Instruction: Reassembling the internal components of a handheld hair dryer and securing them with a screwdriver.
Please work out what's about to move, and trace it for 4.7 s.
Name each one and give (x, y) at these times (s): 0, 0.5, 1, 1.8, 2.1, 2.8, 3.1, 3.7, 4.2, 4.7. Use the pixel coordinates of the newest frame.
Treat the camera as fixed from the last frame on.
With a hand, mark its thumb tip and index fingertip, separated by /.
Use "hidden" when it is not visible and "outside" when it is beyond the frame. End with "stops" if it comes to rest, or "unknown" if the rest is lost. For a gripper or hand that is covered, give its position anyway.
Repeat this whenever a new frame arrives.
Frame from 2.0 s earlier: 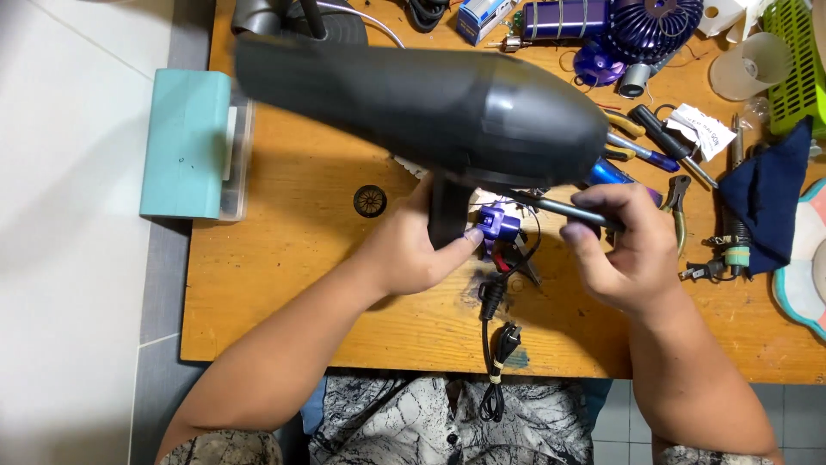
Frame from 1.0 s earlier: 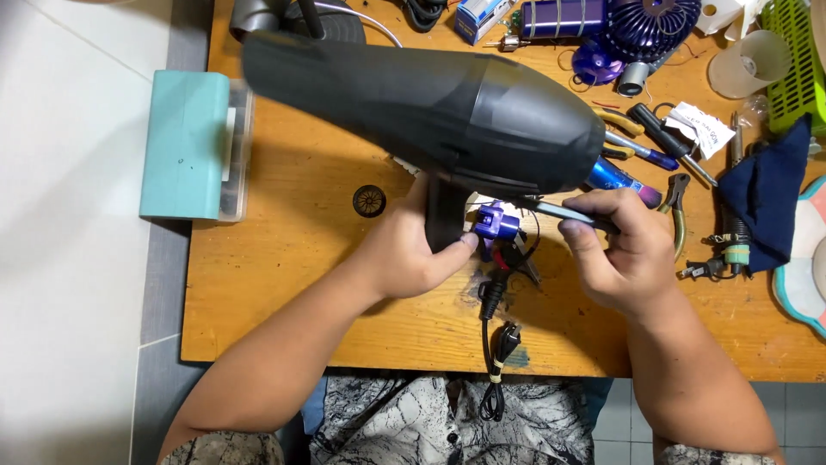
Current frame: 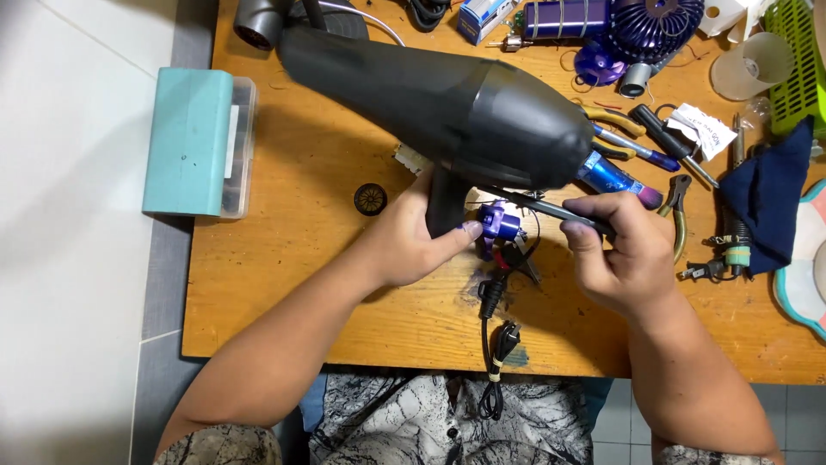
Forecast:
black hair dryer: (449, 116) (441, 120) (403, 252) (406, 326) (401, 280) (419, 187) (414, 221) (415, 330) (367, 110) (358, 95)
slim grey screwdriver: (555, 211) (553, 212) (603, 236) (538, 245) (589, 237) (601, 228) (610, 233) (541, 247) (551, 215) (518, 258)
left hand: (479, 232)/(460, 219) (478, 229)/(464, 206) (463, 222)/(450, 206) (466, 235)/(468, 197) (464, 211)/(470, 185) (463, 218)/(438, 230) (469, 219)/(456, 204) (467, 242)/(482, 215) (441, 206)/(447, 193) (413, 170)/(424, 142)
right hand: (574, 222)/(576, 212) (565, 223)/(568, 208) (564, 230)/(562, 233) (559, 238)/(544, 239) (567, 229)/(556, 239) (574, 214)/(568, 228) (570, 222)/(571, 238) (572, 236)/(563, 246) (583, 222)/(581, 219) (533, 264)/(541, 254)

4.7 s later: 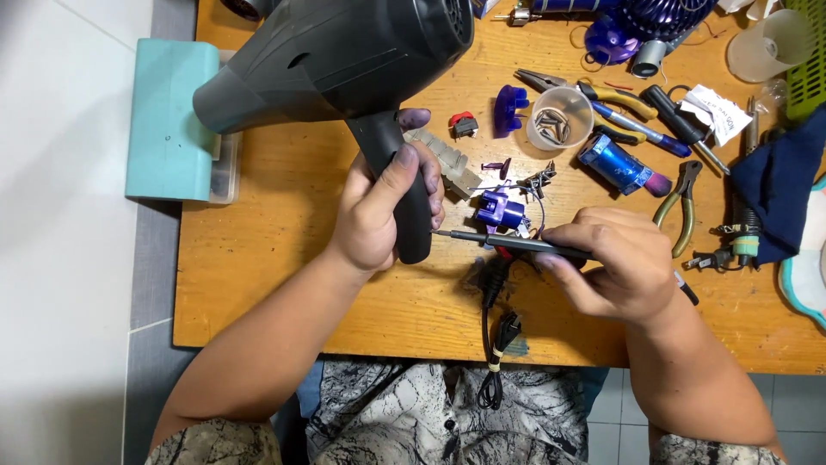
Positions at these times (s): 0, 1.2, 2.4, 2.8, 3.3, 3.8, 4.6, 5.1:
black hair dryer: (355, 67) (362, 75) (370, 96) (362, 123) (374, 136) (379, 140) (390, 131) (395, 90)
slim grey screwdriver: (523, 244) (521, 243) (528, 261) (553, 299) (536, 298) (535, 297) (514, 280) (509, 251)
left hand: (414, 151)/(426, 120) (433, 157)/(444, 131) (418, 163)/(442, 139) (399, 179)/(437, 122) (411, 185)/(438, 130) (415, 194)/(448, 138) (426, 182)/(436, 195) (445, 170)/(449, 195)
right hand: (539, 251)/(547, 240) (536, 253)/(537, 236) (543, 273)/(555, 255) (583, 318)/(590, 299) (560, 323)/(567, 301) (551, 320)/(561, 296) (523, 297)/(532, 281) (533, 252)/(533, 236)

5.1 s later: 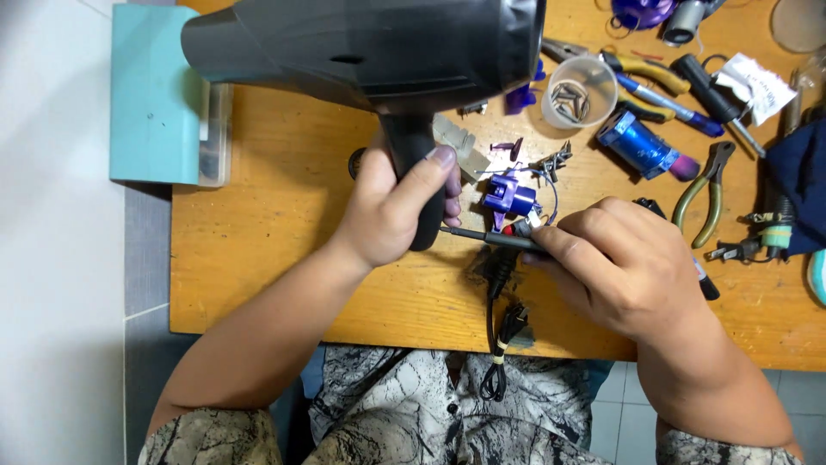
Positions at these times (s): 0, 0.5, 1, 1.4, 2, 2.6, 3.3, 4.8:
black hair dryer: (394, 62) (358, 92) (344, 58) (410, 351) (345, 79) (388, 100) (409, 106) (376, 389)
slim grey screwdriver: (519, 243) (518, 223) (517, 216) (522, 215) (515, 246) (503, 273) (495, 270) (530, 233)
left hand: (450, 154)/(454, 181) (450, 172)/(457, 191) (442, 163)/(440, 150) (468, 241)/(474, 221) (413, 159)/(434, 162) (429, 169)/(459, 139) (451, 172)/(451, 202) (469, 298)/(460, 274)
right hand: (544, 244)/(545, 227) (541, 234)/(539, 231) (532, 216)/(524, 216) (541, 213)/(531, 214) (527, 260)/(536, 240) (530, 287)/(531, 271) (533, 290)/(514, 270) (535, 239)/(532, 230)

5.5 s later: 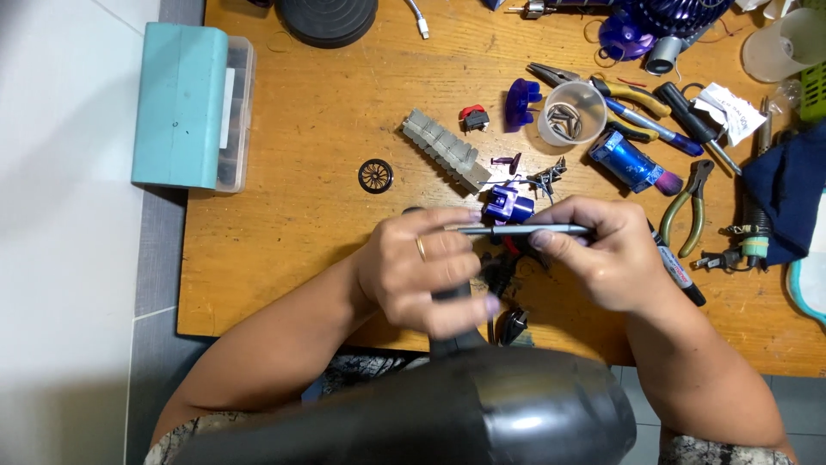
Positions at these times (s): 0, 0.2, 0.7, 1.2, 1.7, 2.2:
black hair dryer: (439, 413) (400, 354) (344, 196) (424, 61) (398, 101) (299, 58)
slim grey screwdriver: (529, 230) (520, 216) (598, 163) (594, 141) (603, 145) (571, 158)
left hand: (484, 309)/(496, 312) (476, 264)/(477, 246) (452, 198)/(432, 203) (442, 145)/(405, 150) (435, 180)/(416, 184) (348, 115)/(336, 119)
right hand: (534, 232)/(531, 228) (529, 211)/(525, 214) (606, 163)/(592, 160) (629, 150)/(617, 144) (654, 154)/(637, 146) (614, 166)/(601, 152)

